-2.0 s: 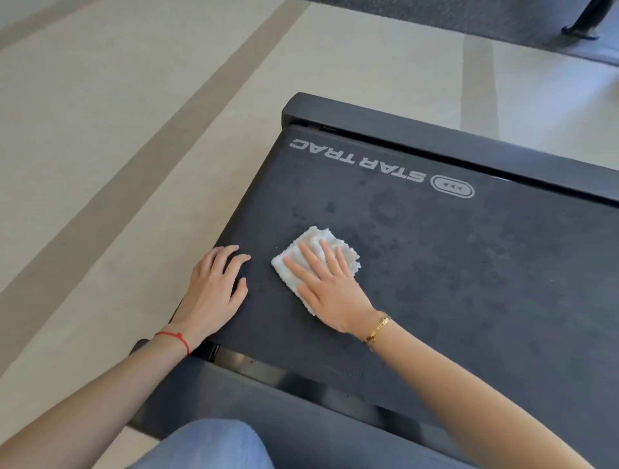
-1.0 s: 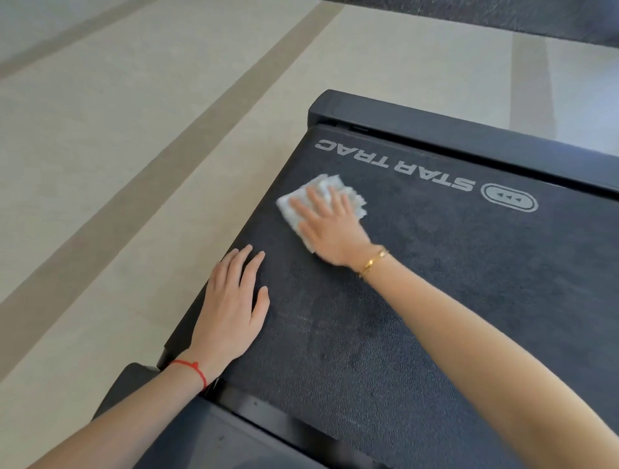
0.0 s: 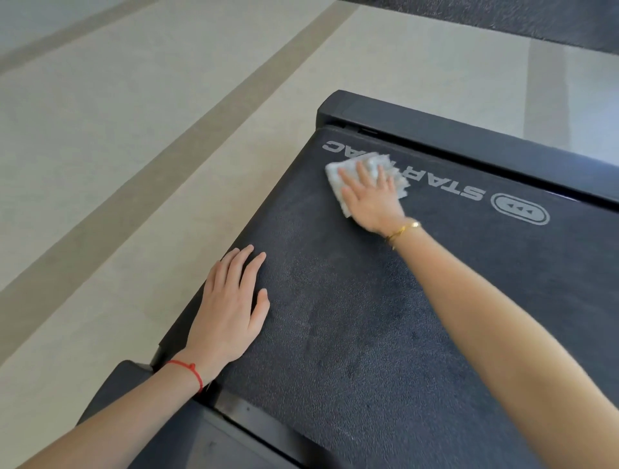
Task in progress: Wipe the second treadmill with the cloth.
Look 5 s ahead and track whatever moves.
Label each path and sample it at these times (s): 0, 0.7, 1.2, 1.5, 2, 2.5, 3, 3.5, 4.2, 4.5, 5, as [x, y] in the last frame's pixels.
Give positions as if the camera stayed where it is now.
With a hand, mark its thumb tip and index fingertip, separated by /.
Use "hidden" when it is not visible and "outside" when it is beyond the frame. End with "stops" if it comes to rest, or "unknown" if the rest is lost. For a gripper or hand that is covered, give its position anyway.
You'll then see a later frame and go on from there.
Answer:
white cloth: [366, 182] [320, 287] [343, 309] [431, 253] [461, 242] [438, 210] [352, 184] [363, 205] [285, 308] [301, 250] [303, 302]
left hand: [262, 288]/[258, 257] [250, 289]/[252, 259] [261, 295]/[268, 265] [262, 294]/[269, 265] [294, 276]/[297, 246] [297, 274]/[301, 247] [298, 278]/[300, 248] [298, 278]/[300, 248] [214, 301]/[225, 269] [204, 313]/[211, 282] [213, 320]/[212, 287]
right hand: [348, 182]/[346, 169] [313, 304]/[296, 274] [332, 327]/[315, 292] [407, 255]/[407, 228] [440, 243]/[440, 218] [427, 212]/[423, 194] [341, 195]/[333, 174] [348, 214]/[339, 190] [277, 331]/[255, 301] [283, 265]/[273, 234] [285, 323]/[274, 286]

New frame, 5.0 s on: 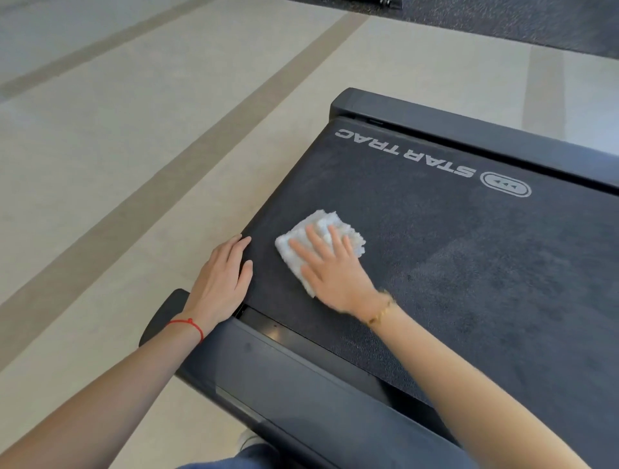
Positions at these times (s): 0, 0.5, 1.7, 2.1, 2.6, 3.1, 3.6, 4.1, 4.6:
white cloth: [319, 249] [390, 243] [440, 265] [450, 283] [467, 258] [438, 197] [403, 173] [469, 191] [493, 223]
left hand: [247, 260]/[246, 238] [287, 260]/[288, 235] [339, 255]/[342, 230] [341, 255]/[343, 231] [370, 234]/[373, 207] [373, 236]/[373, 214] stops
right hand: [305, 263]/[296, 236] [373, 253]/[368, 227] [419, 271]/[419, 244] [441, 289]/[437, 261] [452, 266]/[448, 240] [427, 202]/[423, 183] [391, 180]/[387, 163] [450, 192]/[451, 174] [471, 224]/[473, 205]

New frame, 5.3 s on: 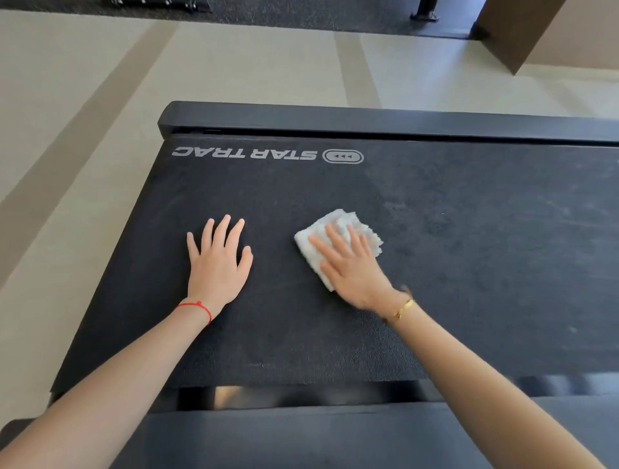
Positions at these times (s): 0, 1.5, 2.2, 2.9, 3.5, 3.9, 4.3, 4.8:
white cloth: [338, 246] [327, 326] [403, 246] [413, 200] [404, 170] [383, 168] [333, 170] [381, 154]
left hand: [244, 247]/[237, 221] [245, 247]/[237, 224] [321, 244]/[312, 217] [325, 245]/[316, 219] [323, 246]/[314, 220] [325, 244]/[314, 221] stops
right hand: [324, 259]/[314, 234] [324, 349]/[303, 318] [393, 259]/[382, 234] [401, 211]/[390, 192] [388, 174]/[382, 159] [375, 173]/[369, 155] [324, 180]/[314, 165] [366, 160]/[361, 144]

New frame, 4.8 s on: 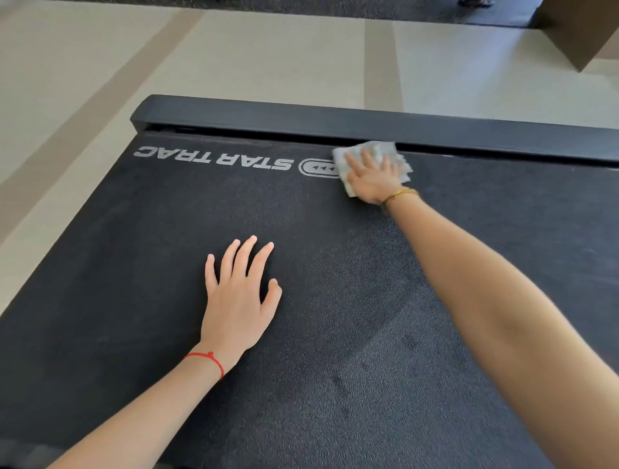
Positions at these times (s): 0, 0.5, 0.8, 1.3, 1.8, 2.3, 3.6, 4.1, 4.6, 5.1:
white cloth: [370, 167] [370, 198] [327, 310] [300, 399] [327, 369] [398, 316] [359, 379] [433, 378] [474, 284] [485, 231]
left hand: [270, 278]/[265, 247] [268, 279]/[265, 246] [268, 280]/[264, 248] [263, 280]/[261, 251] [263, 280]/[260, 251] [262, 280]/[260, 252] [262, 281]/[260, 253] [349, 290]/[350, 256] [359, 282]/[355, 249] [357, 282]/[353, 248]
right hand: [351, 174]/[349, 153] [351, 207]/[345, 186] [315, 333]/[295, 299] [294, 436]/[267, 393] [316, 399]/[294, 358] [379, 332]/[369, 294] [338, 410]/[326, 361] [402, 396]/[397, 346] [450, 293]/[446, 259] [464, 241]/[455, 214]

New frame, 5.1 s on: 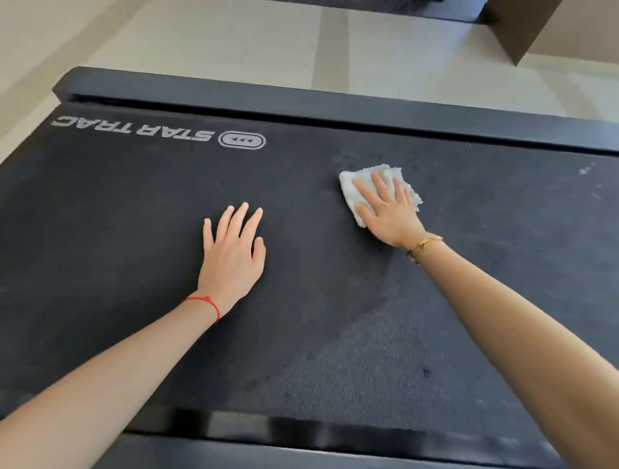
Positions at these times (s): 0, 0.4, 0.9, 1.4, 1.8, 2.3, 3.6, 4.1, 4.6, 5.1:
white cloth: [379, 194] [332, 220] [327, 180] [301, 154] [372, 143] [366, 197] [338, 288] [407, 266] [402, 268] [410, 263]
left hand: [256, 239]/[256, 208] [257, 241]/[255, 210] [257, 241]/[254, 209] [259, 241]/[256, 210] [259, 240]/[255, 209] [259, 239]/[255, 210] [255, 253]/[252, 222] [256, 252]/[253, 223] [284, 246]/[276, 217] [325, 227]/[320, 200]
right hand: [361, 203]/[356, 180] [323, 237]/[310, 209] [316, 192]/[305, 170] [286, 162]/[282, 145] [351, 148]/[353, 132] [355, 207]/[344, 184] [326, 304]/[313, 270] [392, 275]/[384, 247] [389, 278]/[380, 250] [400, 276]/[389, 245]

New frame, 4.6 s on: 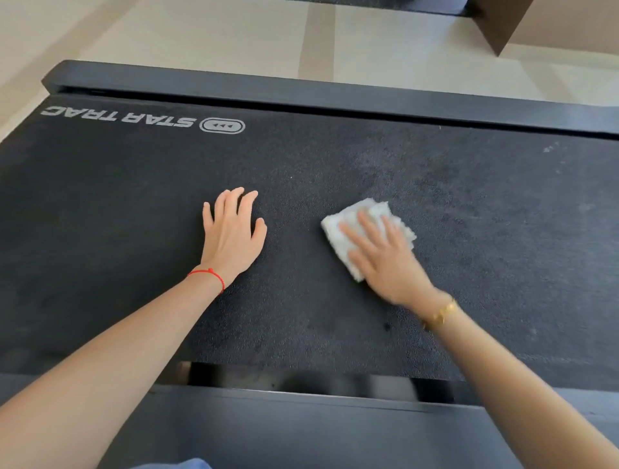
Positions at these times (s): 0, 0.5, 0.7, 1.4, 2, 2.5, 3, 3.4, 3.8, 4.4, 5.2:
white cloth: [368, 237] [375, 232] [412, 180] [367, 147] [353, 140] [408, 155] [387, 195] [331, 301] [324, 317] [390, 273] [414, 291]
left hand: [258, 219]/[251, 193] [297, 202]/[293, 177] [301, 206]/[298, 183] [300, 207]/[297, 184] [300, 206]/[296, 184] [300, 206]/[297, 184] [299, 208]/[296, 184] [292, 217]/[295, 194] [290, 222]/[293, 198] [290, 223]/[291, 203] [342, 222]/[341, 194]
right hand: [355, 246]/[348, 222] [366, 244]/[356, 217] [394, 184]/[393, 165] [350, 153]/[349, 136] [338, 145]/[335, 129] [389, 161]/[388, 144] [370, 205]/[365, 182] [326, 326]/[308, 293] [316, 346]/[298, 309] [370, 287]/[364, 255] [405, 314]/[386, 282]

